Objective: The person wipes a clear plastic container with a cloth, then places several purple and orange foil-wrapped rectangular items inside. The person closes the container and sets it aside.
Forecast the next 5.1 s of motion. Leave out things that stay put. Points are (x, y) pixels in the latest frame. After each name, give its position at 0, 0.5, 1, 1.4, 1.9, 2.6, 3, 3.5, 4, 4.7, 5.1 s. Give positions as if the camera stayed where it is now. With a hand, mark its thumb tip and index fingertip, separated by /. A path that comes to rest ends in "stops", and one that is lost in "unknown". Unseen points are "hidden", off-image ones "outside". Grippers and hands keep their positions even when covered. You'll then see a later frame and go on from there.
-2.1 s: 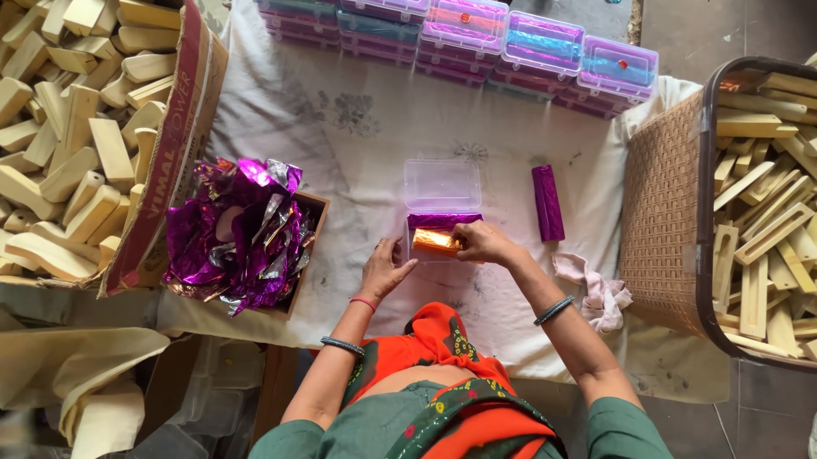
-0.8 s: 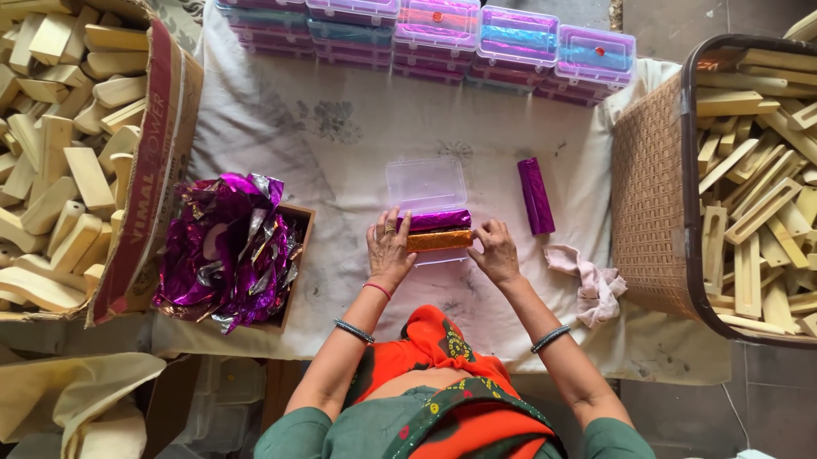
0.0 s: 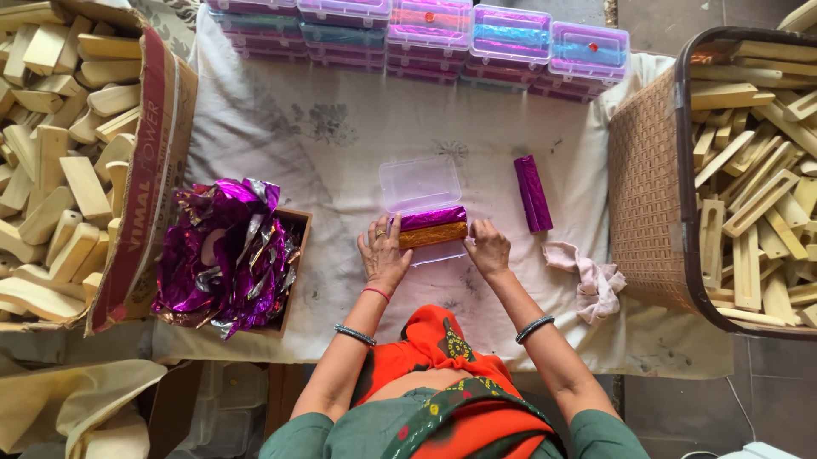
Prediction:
purple foil-wrapped bar: (532, 194) (529, 191) (529, 186) (524, 204) (447, 258) (427, 246) (428, 246) (429, 248) (431, 255) stops
left hand: (411, 253)/(398, 212) (406, 264)/(385, 251) (407, 266)/(392, 257) (408, 266)/(392, 255) (406, 262)/(390, 252) (404, 263)/(391, 251) (402, 266)/(391, 252) (406, 264)/(387, 245) (409, 242)/(410, 234) (399, 255)/(407, 263) (386, 243)/(382, 240)
right hand: (464, 238)/(473, 234) (534, 195)/(547, 189) (522, 201)/(540, 195) (523, 209)/(528, 205) (457, 267)/(442, 256) (442, 259)/(439, 241) (445, 254)/(431, 231) (446, 258)/(434, 235) (450, 263)/(436, 241) stops

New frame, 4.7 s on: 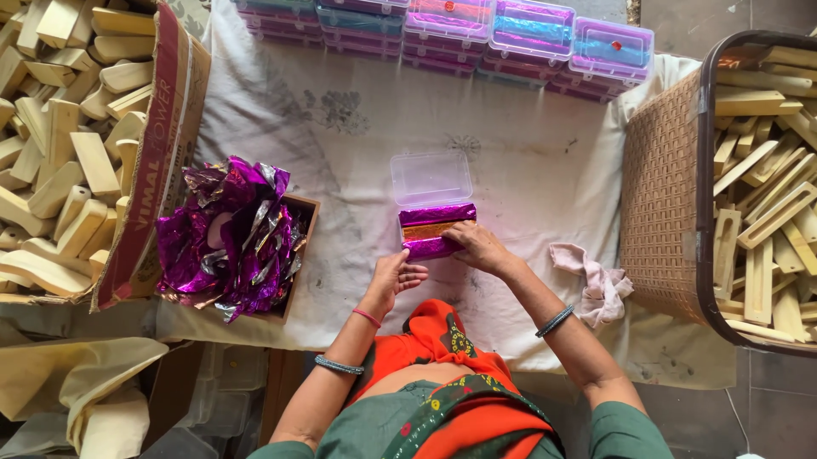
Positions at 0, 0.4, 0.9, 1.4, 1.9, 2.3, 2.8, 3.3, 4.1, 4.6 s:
purple foil-wrapped bar: (437, 247) (437, 250) (439, 251) (432, 247) (422, 251) (421, 252) (432, 245) (439, 245) stops
left hand: (405, 249)/(413, 257) (393, 237)/(389, 233) (410, 233)/(431, 243) (412, 251)/(418, 252) (402, 255)/(409, 255) (399, 258)/(406, 257) (410, 250)/(417, 252) (418, 258)/(401, 283) (415, 258)/(416, 240) (421, 269)/(411, 243)
right hand: (455, 256)/(442, 233) (458, 260)/(445, 237) (460, 261)/(448, 235) (452, 258)/(439, 233) (439, 259)/(431, 235) (438, 261)/(431, 238) (448, 258)/(438, 234) (455, 258)/(447, 235) (436, 259)/(429, 238) (435, 262)/(433, 243)

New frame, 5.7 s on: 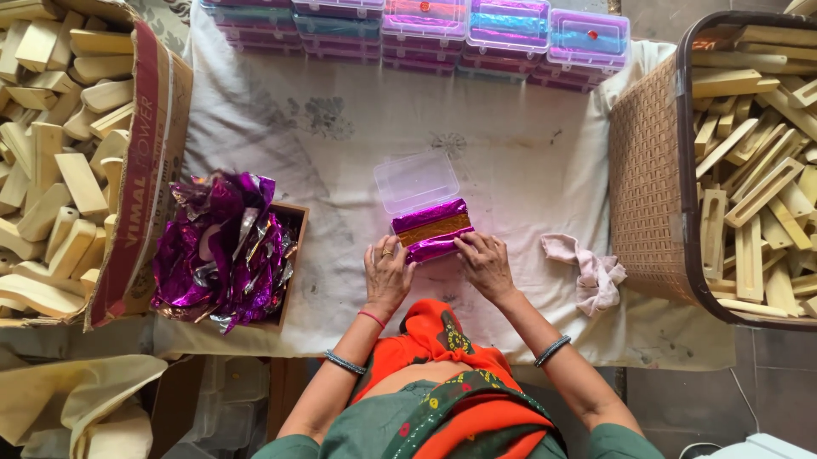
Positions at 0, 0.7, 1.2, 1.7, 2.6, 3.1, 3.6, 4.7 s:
left hand: (414, 264)/(407, 247) (422, 265)/(421, 255) (419, 268)/(419, 251) (424, 266)/(418, 248) (427, 269)/(420, 246) (427, 269)/(418, 243) (429, 259)/(418, 240) (398, 252)/(400, 240)
right hand: (459, 254)/(456, 237) (444, 253)/(441, 244) (442, 252)/(439, 239) (449, 253)/(446, 239) (451, 255)/(447, 239) (448, 252)/(448, 236) (447, 258)/(451, 233) (469, 243)/(467, 228)

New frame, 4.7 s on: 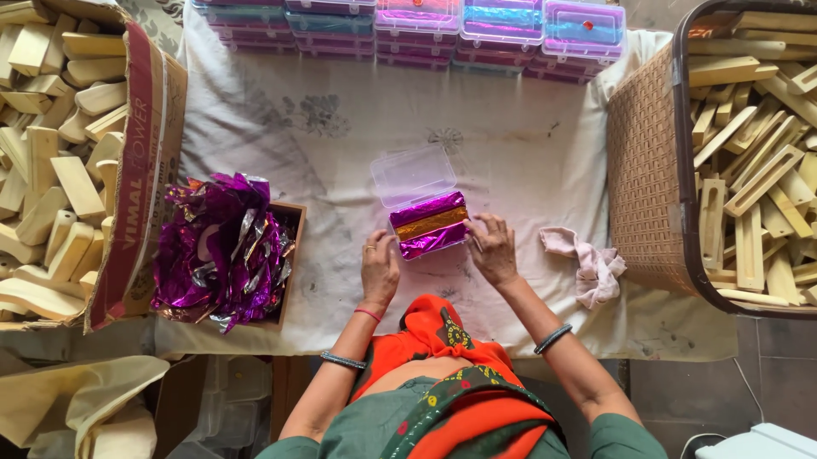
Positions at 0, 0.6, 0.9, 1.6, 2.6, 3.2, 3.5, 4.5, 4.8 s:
left hand: (395, 248)/(397, 236) (405, 261)/(401, 245) (407, 262)/(399, 244) (407, 262)/(401, 249) (403, 247)/(388, 232) (403, 255)/(402, 248) (407, 259)/(406, 236) (405, 271)/(393, 240) (405, 271)/(401, 241)
right hand: (466, 237)/(464, 223) (426, 265)/(415, 248) (424, 265)/(413, 246) (416, 258)/(412, 240) (418, 266)/(417, 257) (455, 250)/(458, 241) (440, 256)/(436, 234) (452, 246)/(451, 232) (414, 268)/(408, 250)

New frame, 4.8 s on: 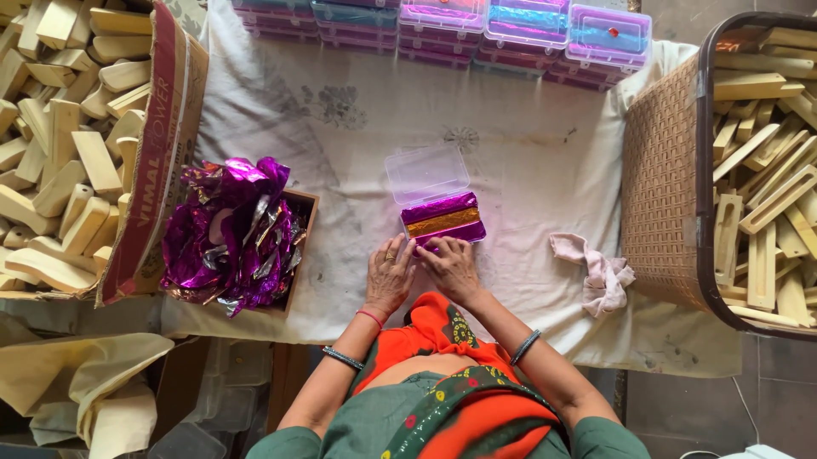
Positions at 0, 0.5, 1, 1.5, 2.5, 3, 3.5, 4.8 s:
clear plastic container with hinged lid: (438, 208) (438, 208) (438, 208) (438, 208) (451, 197) (451, 197) (452, 206) (444, 220)
orange foil-wrapped bar: (443, 222) (443, 222) (443, 222) (443, 222) (452, 207) (452, 206) (452, 206) (444, 219)
left hand: (414, 268)/(412, 238) (407, 269)/(409, 241) (405, 269)/(410, 239) (407, 258)/(402, 228) (418, 210)/(410, 195) (417, 208)/(411, 194) (391, 197)/(408, 196) (404, 225)/(403, 213)
right hand: (423, 266)/(419, 247) (418, 266)/(422, 249) (419, 268)/(416, 254) (462, 242)/(463, 226) (481, 216)/(489, 215) (488, 159)/(492, 154) (503, 186)/(493, 191) (471, 238)/(478, 236)

